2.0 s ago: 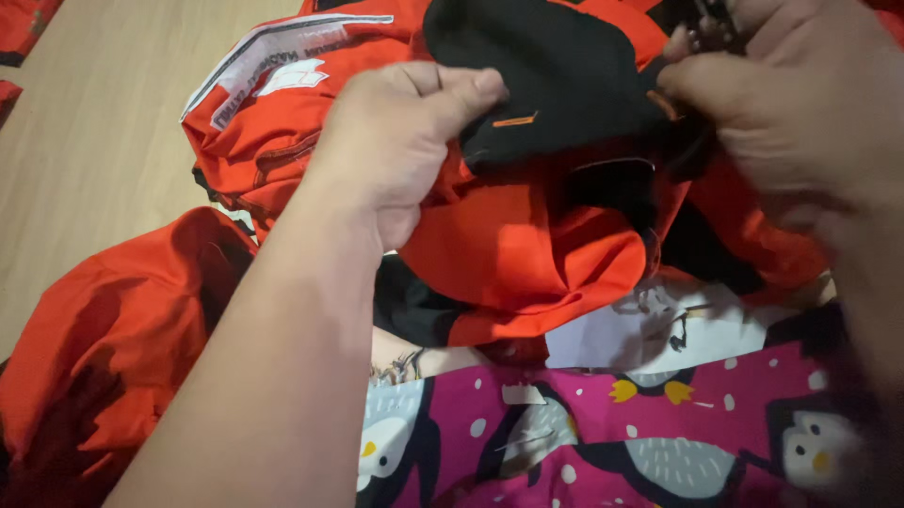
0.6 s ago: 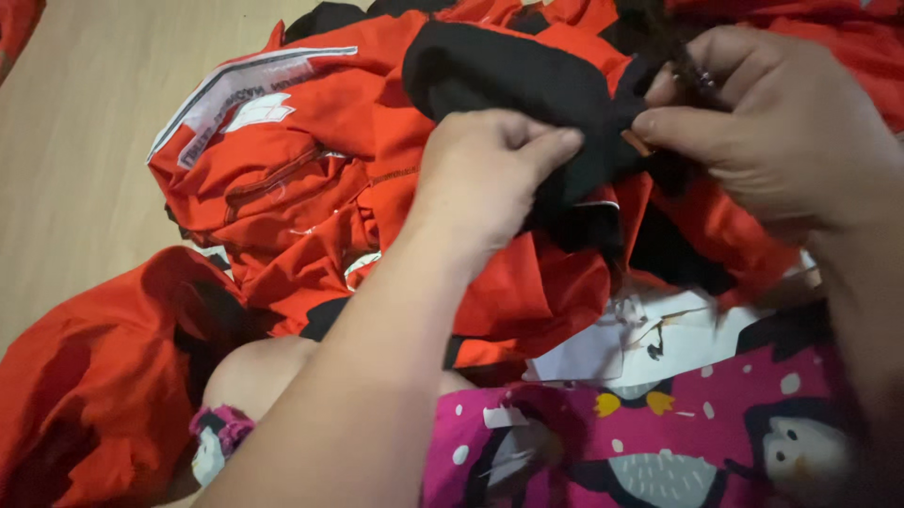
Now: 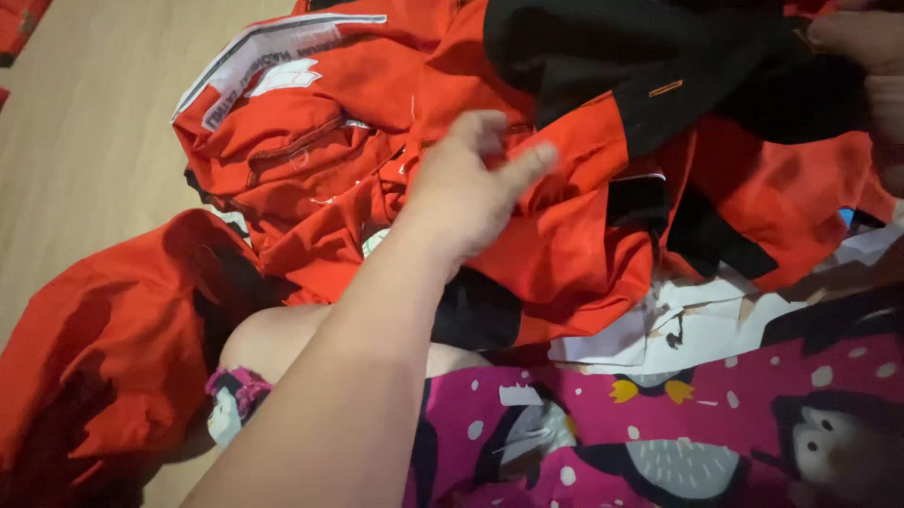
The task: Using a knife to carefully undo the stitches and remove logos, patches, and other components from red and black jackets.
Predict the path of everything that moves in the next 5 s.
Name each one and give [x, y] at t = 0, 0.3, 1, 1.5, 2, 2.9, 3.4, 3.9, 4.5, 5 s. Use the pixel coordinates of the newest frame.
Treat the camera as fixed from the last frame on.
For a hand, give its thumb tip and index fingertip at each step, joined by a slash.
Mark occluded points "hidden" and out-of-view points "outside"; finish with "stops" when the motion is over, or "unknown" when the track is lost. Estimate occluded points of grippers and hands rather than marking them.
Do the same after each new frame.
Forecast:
red and black jacket: [544, 183] [548, 180] [549, 177] [539, 174] [554, 190] [515, 187] [529, 166] [515, 173] [499, 185] [491, 184]
metal thread snips: hidden hidden [801, 35] [779, 43] [689, 69] hidden hidden hidden hidden [560, 43]
left hand: [554, 149]/[505, 120] [529, 124]/[524, 160] [505, 63]/[520, 73] [415, 111]/[367, 74] [574, 144]/[561, 141] [443, 196]/[334, 193] [400, 172]/[351, 195] [449, 88]/[400, 151] [375, 120]/[376, 136] [405, 68]/[405, 95]
right hand: [790, 39]/[808, 46] [764, 60]/[787, 71] [756, 73]/[767, 53] [755, 63]/[752, 58] [645, 94]/[649, 43] outside outside [514, 59]/[503, 56] [606, 20]/[648, 40] [485, 82]/[496, 61]

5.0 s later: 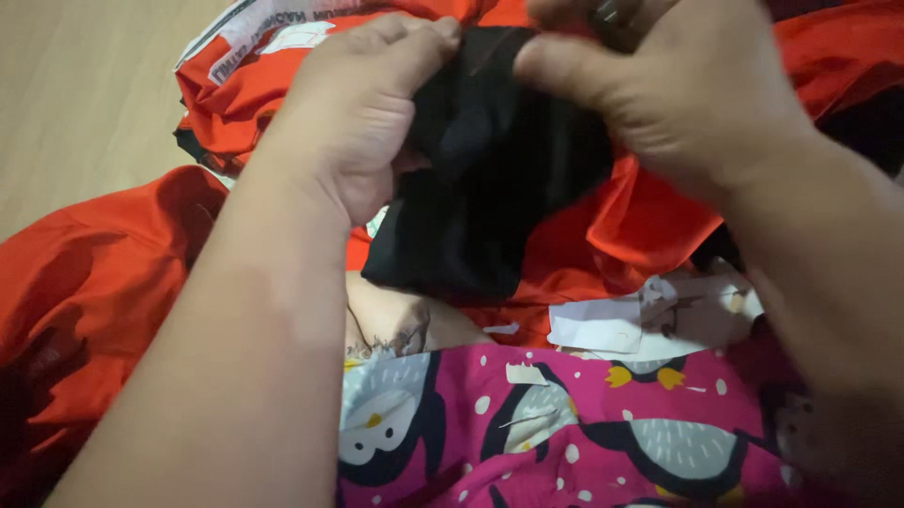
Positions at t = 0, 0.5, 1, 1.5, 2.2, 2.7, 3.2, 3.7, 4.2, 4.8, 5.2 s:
red and black jacket: [523, 155] [523, 150] [513, 152] [521, 156] [528, 155] [519, 141] [542, 164] [532, 187] [529, 167] [517, 192] [519, 191]
metal thread snips: [610, 17] [613, 16] [615, 16] [618, 15] [621, 31] [562, 128] [642, 58] [593, 153] [528, 80] [561, 128] [556, 122]
left hand: [453, 26]/[449, 55] [395, 30]/[395, 54] outside/[413, 4] outside/[448, 18] [469, 93]/[476, 84] [490, 89]/[476, 113] [546, 129]/[539, 140] [474, 92]/[470, 91] [457, 117]/[455, 117] [456, 135]/[459, 137] [471, 153]/[476, 157]
right hand: [529, 51]/[543, 31] outside/[715, 54] [511, 34]/[527, 7] [547, 31]/[563, 26] [558, 67]/[569, 64] [509, 148]/[521, 99] [603, 94]/[596, 62] [565, 160]/[560, 132] [533, 101]/[540, 88] [512, 128]/[527, 111] [508, 126]/[527, 107]

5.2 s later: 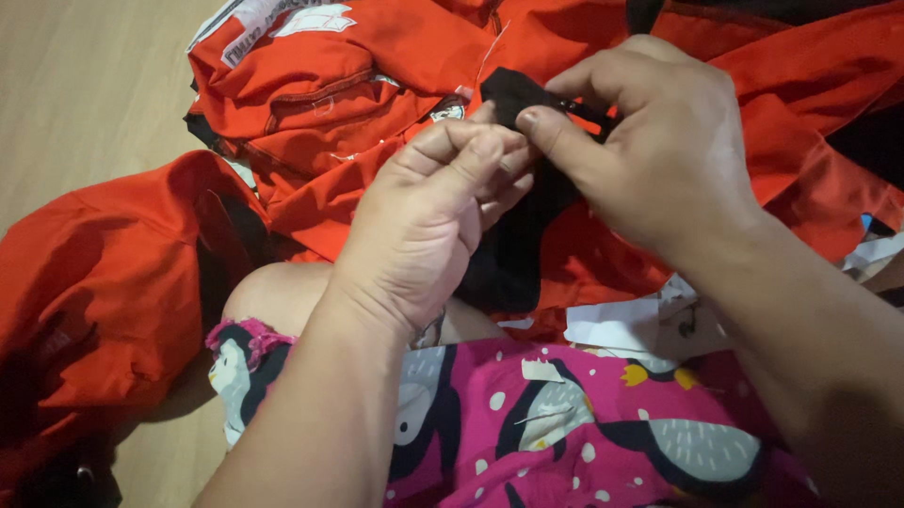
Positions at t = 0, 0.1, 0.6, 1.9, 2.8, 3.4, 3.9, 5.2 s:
red and black jacket: [544, 183] [547, 185] [547, 168] [542, 157] [537, 161] [535, 161] [550, 159] [579, 157]
metal thread snips: [582, 113] [581, 109] [581, 67] [597, 59] [562, 98] [550, 129] [620, 66] [674, 48]
left hand: [495, 142]/[500, 147] [504, 150]/[507, 154] [474, 140]/[478, 143] [504, 106]/[507, 95] [486, 93]/[506, 127] [483, 96]/[499, 119] [485, 104]/[492, 99] [571, 62]/[549, 65]
right hand: [532, 115]/[553, 96] [531, 115]/[555, 91] [578, 57]/[605, 119] [556, 108]/[563, 108] [567, 120]/[568, 74] [554, 138]/[557, 116] [580, 100]/[617, 124] [616, 56]/[645, 96]

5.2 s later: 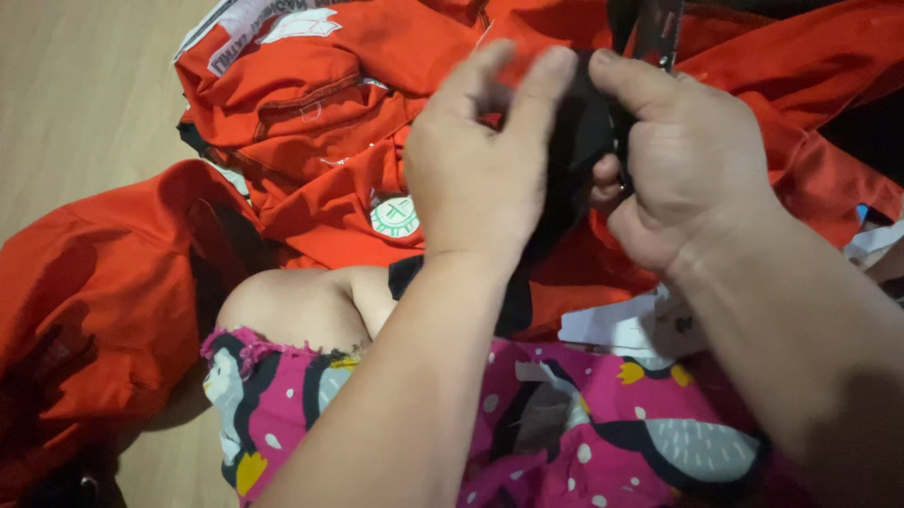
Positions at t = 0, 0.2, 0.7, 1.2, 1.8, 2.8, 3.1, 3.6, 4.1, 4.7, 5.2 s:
red and black jacket: [562, 155] [570, 157] [546, 156] [539, 168] [532, 172] [534, 170] [539, 172] [544, 162] [550, 163] [545, 166] [551, 182]
metal thread snips: [653, 42] [638, 49] [638, 56] [576, 99] [579, 130] [574, 125] [589, 103] [615, 66] [617, 71] [615, 71] [625, 79]
left hand: [546, 61]/[529, 64] [557, 68]/[556, 99] [497, 43]/[528, 92] [534, 127]/[526, 129] [530, 137]/[521, 142] [520, 136]/[537, 100] [504, 95]/[517, 107] [491, 90]/[500, 93] [542, 102]/[541, 99] [528, 111]/[531, 95] [552, 141]/[559, 148]
right hand: [596, 53]/[626, 92] [583, 65]/[595, 93] [582, 74]/[605, 108] [562, 120]/[558, 94] [547, 130]/[537, 107] [551, 125]/[546, 108] [549, 122]/[549, 113] [572, 106]/[603, 113] [578, 93]/[584, 120] [555, 84]/[549, 103] [577, 97]/[587, 124]

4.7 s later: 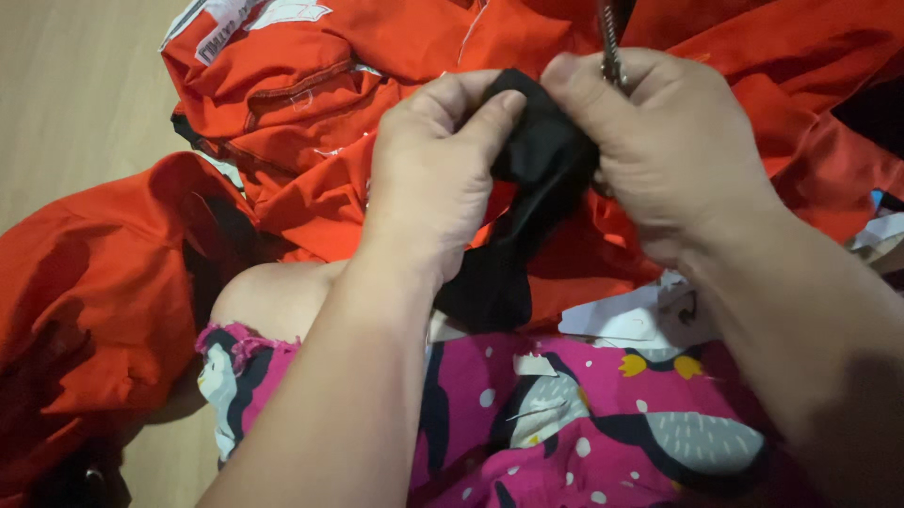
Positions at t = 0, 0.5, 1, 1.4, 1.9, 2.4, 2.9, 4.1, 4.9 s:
red and black jacket: [540, 155] [547, 172] [524, 163] [521, 159] [527, 158] [529, 156] [535, 161] [520, 157] [538, 169]
metal thread snips: [612, 54] [624, 62] [525, 98] [521, 96] [528, 95] [574, 74] [603, 65] [538, 98] [588, 88]
left hand: [521, 98]/[525, 81] [547, 129]/[555, 136] [489, 97]/[494, 93] [489, 94]/[495, 86] [509, 92]/[515, 95] [502, 89]/[509, 80] [539, 95]/[539, 85] [497, 90]/[484, 74] [531, 106]/[462, 44]
right hand: [549, 68]/[543, 89] [574, 82]/[584, 110] [538, 108]/[574, 173] [538, 115]/[521, 136] [540, 104]/[587, 177] [581, 61]/[549, 116] [554, 96]/[564, 123] [552, 102]/[575, 173] [543, 118]/[568, 144]

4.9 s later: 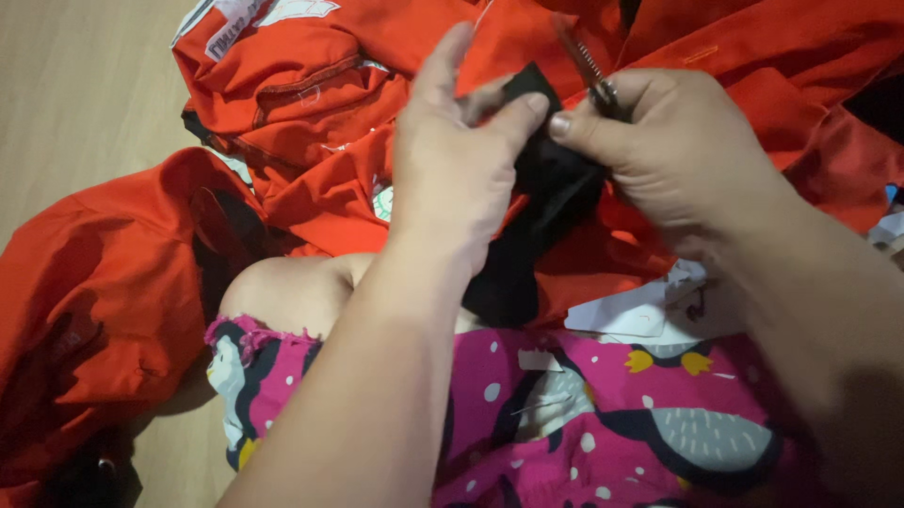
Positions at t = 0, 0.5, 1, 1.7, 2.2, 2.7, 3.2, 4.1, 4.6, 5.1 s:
red and black jacket: [544, 162] [543, 158] [532, 153] [552, 150] [536, 154] [530, 171] [534, 170] [522, 151] [491, 154] [526, 153]
metal thread snips: [595, 80] [614, 57] [626, 46] [639, 39] [658, 39] [634, 33] [611, 27] [744, 35] [541, 47] [667, 21]
left hand: [537, 99]/[468, 37] [549, 102]/[547, 116] [516, 82]/[521, 120] [489, 59]/[506, 62] [453, 57]/[489, 78] [524, 137]/[532, 113] [527, 88]/[510, 115] [298, 127]/[288, 112] [288, 132]/[277, 112] [331, 123]/[273, 80]
right hand: [549, 111]/[574, 136] [561, 92]/[578, 108] [566, 96]/[562, 93] [565, 74]/[568, 56] [599, 46]/[590, 51] [577, 6]/[621, 30] [546, 53]/[560, 75] [725, 50]/[732, 23] [539, 91]/[547, 70] [624, 44]/[629, 59]

